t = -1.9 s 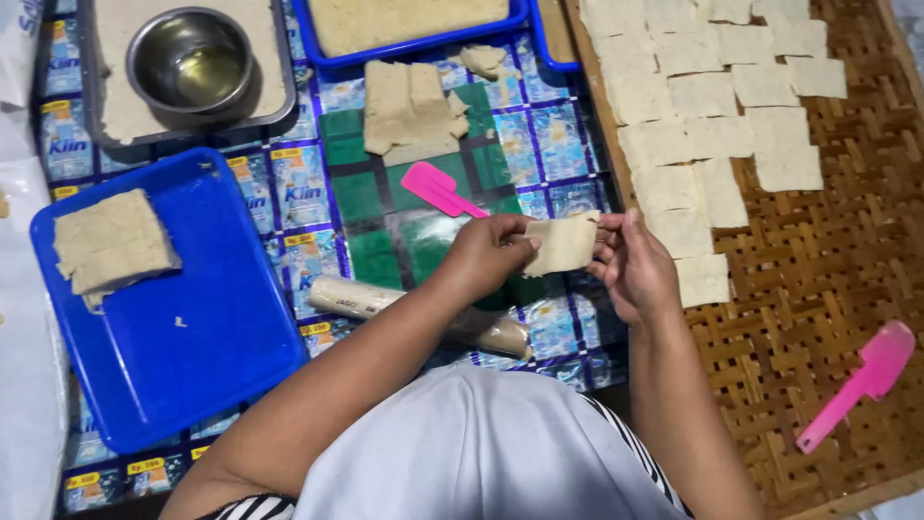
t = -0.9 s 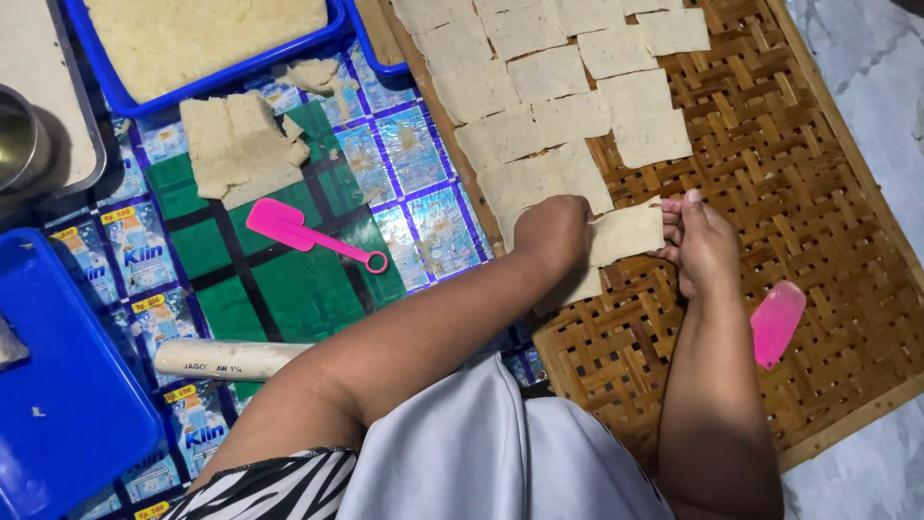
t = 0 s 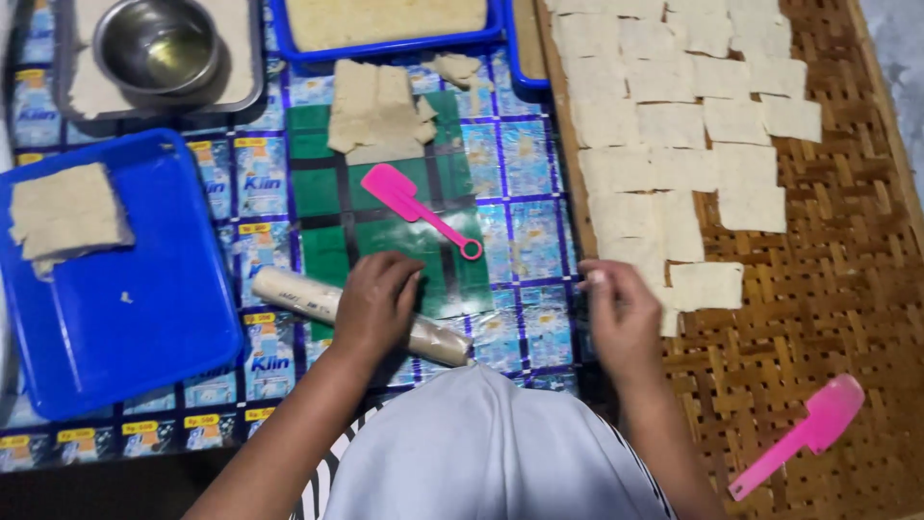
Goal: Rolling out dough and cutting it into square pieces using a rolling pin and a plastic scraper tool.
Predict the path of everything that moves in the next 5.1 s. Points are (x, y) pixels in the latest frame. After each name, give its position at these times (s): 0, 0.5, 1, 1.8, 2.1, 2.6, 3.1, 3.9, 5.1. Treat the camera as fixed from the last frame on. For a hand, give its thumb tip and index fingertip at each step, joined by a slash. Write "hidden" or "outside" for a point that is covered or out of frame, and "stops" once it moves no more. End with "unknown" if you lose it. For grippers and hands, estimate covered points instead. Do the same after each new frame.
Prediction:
pink plastic scraper: (416, 208) (418, 204) (437, 143) (312, 149) (349, 140) (479, 176) (431, 148) stops
pipe rolling pin: (361, 316) (352, 323) (335, 317) (308, 300) (308, 303) (344, 303) (337, 230) (352, 91) (339, 114)
ragged slab of dough: (380, 111) (380, 111) (380, 111) (380, 111) (381, 96) (337, 95) (337, 95) (348, 75) (337, 68)
left hand: (416, 279)/(422, 268) (332, 326)/(312, 277) (340, 326)/(314, 275) (336, 318)/(312, 273) (334, 317)/(311, 275) (337, 317)/(313, 274) (329, 259)/(301, 216) (300, 68)/(292, 76) (294, 107)/(276, 70)
right hand: (601, 274)/(582, 268) (446, 242)/(460, 231) (446, 170)/(453, 166) (369, 204)/(355, 167) (388, 175)/(392, 173) (508, 225)/(516, 202) (417, 202)/(438, 217) (443, 74)/(444, 84) (424, 92)/(440, 58)

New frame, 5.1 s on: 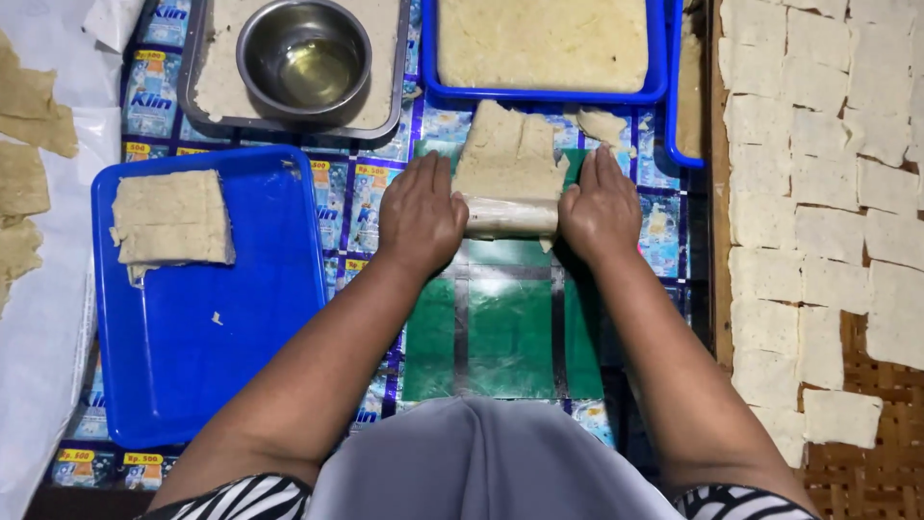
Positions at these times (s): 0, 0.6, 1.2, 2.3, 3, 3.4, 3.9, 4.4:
pipe rolling pin: (510, 217) (514, 231) (516, 234) (516, 248) (513, 247) (517, 214) (510, 266) (519, 215)
ragged slab of dough: (511, 169) (515, 179) (516, 172) (516, 192) stops
left hand: (458, 197)/(446, 159) (459, 210)/(457, 167) (456, 204)/(455, 161) (465, 216)/(459, 176) (462, 217)/(454, 174) (458, 153)/(445, 98) (463, 260)/(446, 210) (472, 161)/(451, 102)
right hand: (574, 190)/(591, 155) (578, 217)/(593, 168) (572, 189)/(592, 149) (571, 212)/(587, 173) (573, 206)/(590, 164) (565, 134)/(602, 97) (563, 250)/(597, 215) (565, 150)/(599, 108)

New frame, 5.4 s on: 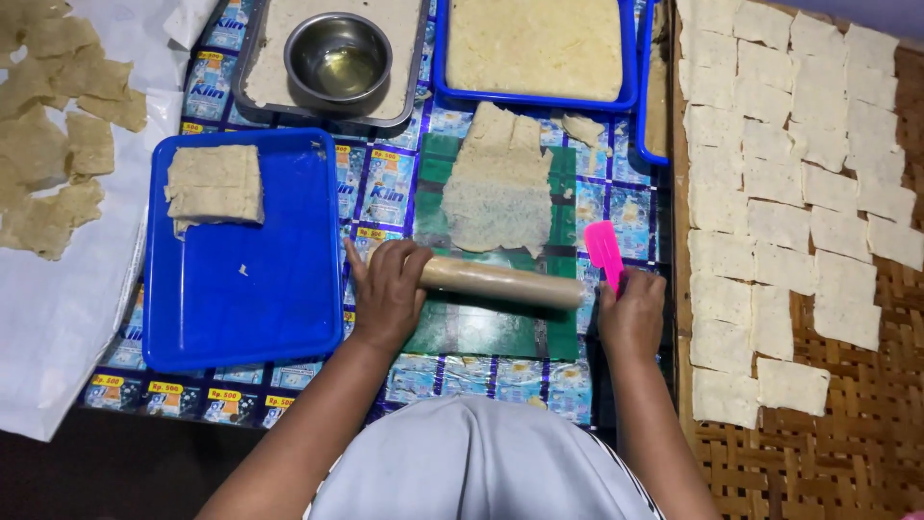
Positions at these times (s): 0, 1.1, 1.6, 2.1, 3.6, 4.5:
pink plastic scraper: (608, 259) (570, 254) (546, 246) (530, 241) (518, 197) (410, 213)
pipe rolling pin: (488, 280) (465, 331) (460, 327) (460, 340) (448, 343) (421, 350)
left hand: (422, 279)/(430, 254) (422, 309)/(416, 292) (422, 307)/(419, 291) (420, 307)/(418, 298) (419, 304)/(417, 306) (411, 310)/(410, 312)
right hand: (601, 291)/(624, 276) (591, 261)/(555, 289) (556, 276)/(564, 283) (546, 275)/(554, 281) (542, 248)/(551, 265) (471, 270)/(478, 284)

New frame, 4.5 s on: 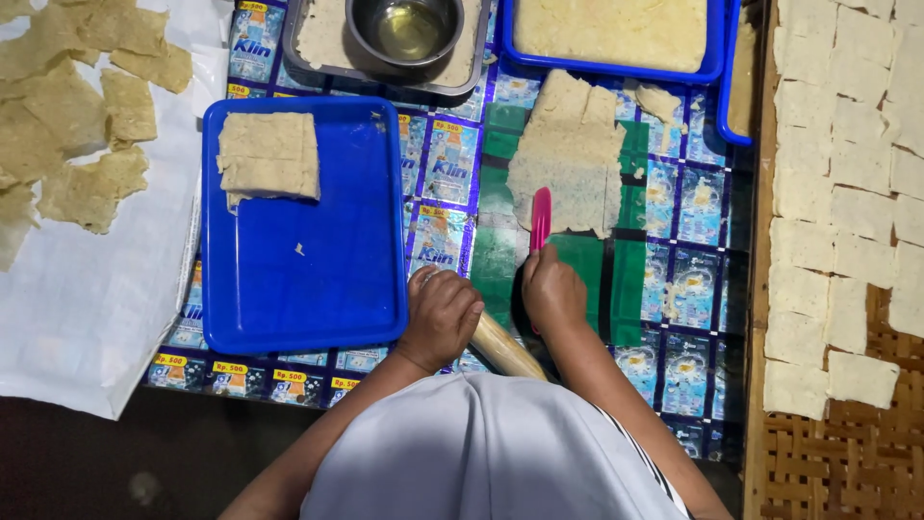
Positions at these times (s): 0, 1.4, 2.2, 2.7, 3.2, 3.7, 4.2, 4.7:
pink plastic scraper: (540, 225) (534, 226) (552, 188) (535, 190) (536, 194) (566, 190) (651, 207) (638, 219)
pipe rolling pin: (492, 344) (491, 339) (491, 339) (490, 340) (491, 341) (496, 343) (500, 347) (516, 342)
right hand: (535, 255)/(539, 269) (528, 257)/(533, 271) (544, 214)/(549, 233) (530, 216)/(536, 234) (531, 223)/(534, 240) (560, 207)/(549, 237) (655, 234)/(659, 242) (663, 227)/(663, 230)

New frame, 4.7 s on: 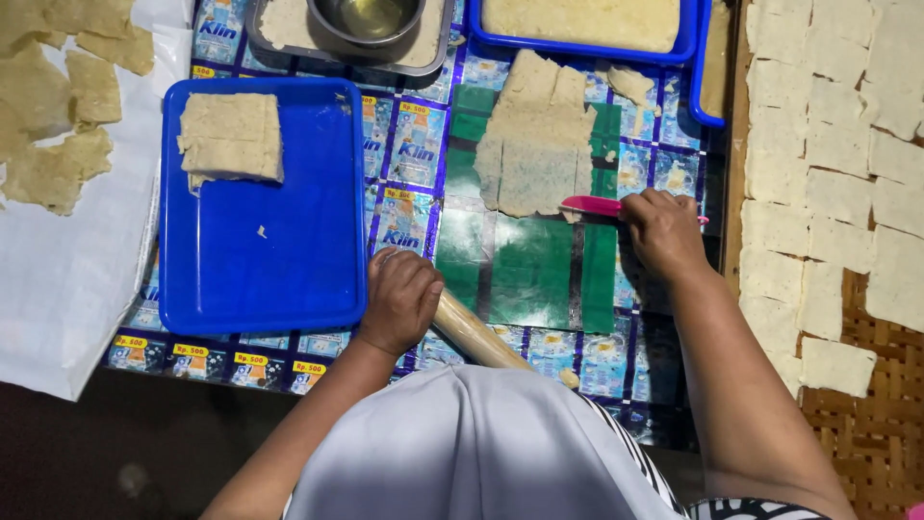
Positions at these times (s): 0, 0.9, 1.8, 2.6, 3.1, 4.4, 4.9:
pink plastic scraper: (603, 208) (585, 207) (624, 164) (611, 169) (581, 163) (614, 251) (623, 181)
right hand: (628, 216)/(628, 219) (612, 220)/(611, 217) (650, 182)/(650, 183) (638, 181)/(638, 182) (606, 171)/(608, 175) (626, 274)/(618, 258) (643, 192)/(627, 188)

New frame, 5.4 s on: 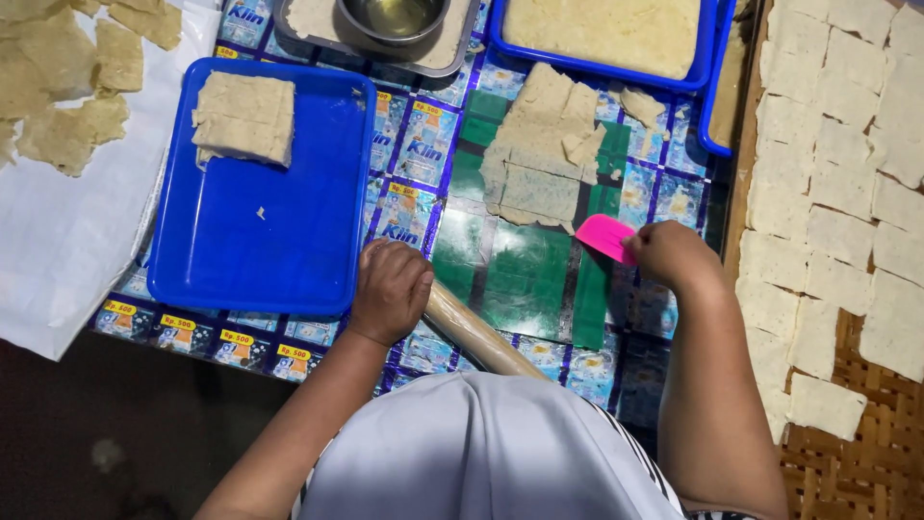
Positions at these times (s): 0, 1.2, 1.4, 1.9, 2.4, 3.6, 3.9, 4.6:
pink plastic scraper: (614, 241) (549, 260) (513, 255) (502, 255) (545, 157) (491, 228) (493, 222) (535, 157)
small dough trimming strip: hidden (481, 233) (475, 236) (467, 225) (490, 106) stops
right hand: (640, 240)/(639, 253) (559, 276)/(559, 291) (525, 272)/(530, 276) (510, 258)/(504, 273) (552, 149)/(549, 172) (517, 266)/(504, 237) (513, 252)/(510, 238) (562, 171)/(554, 168)

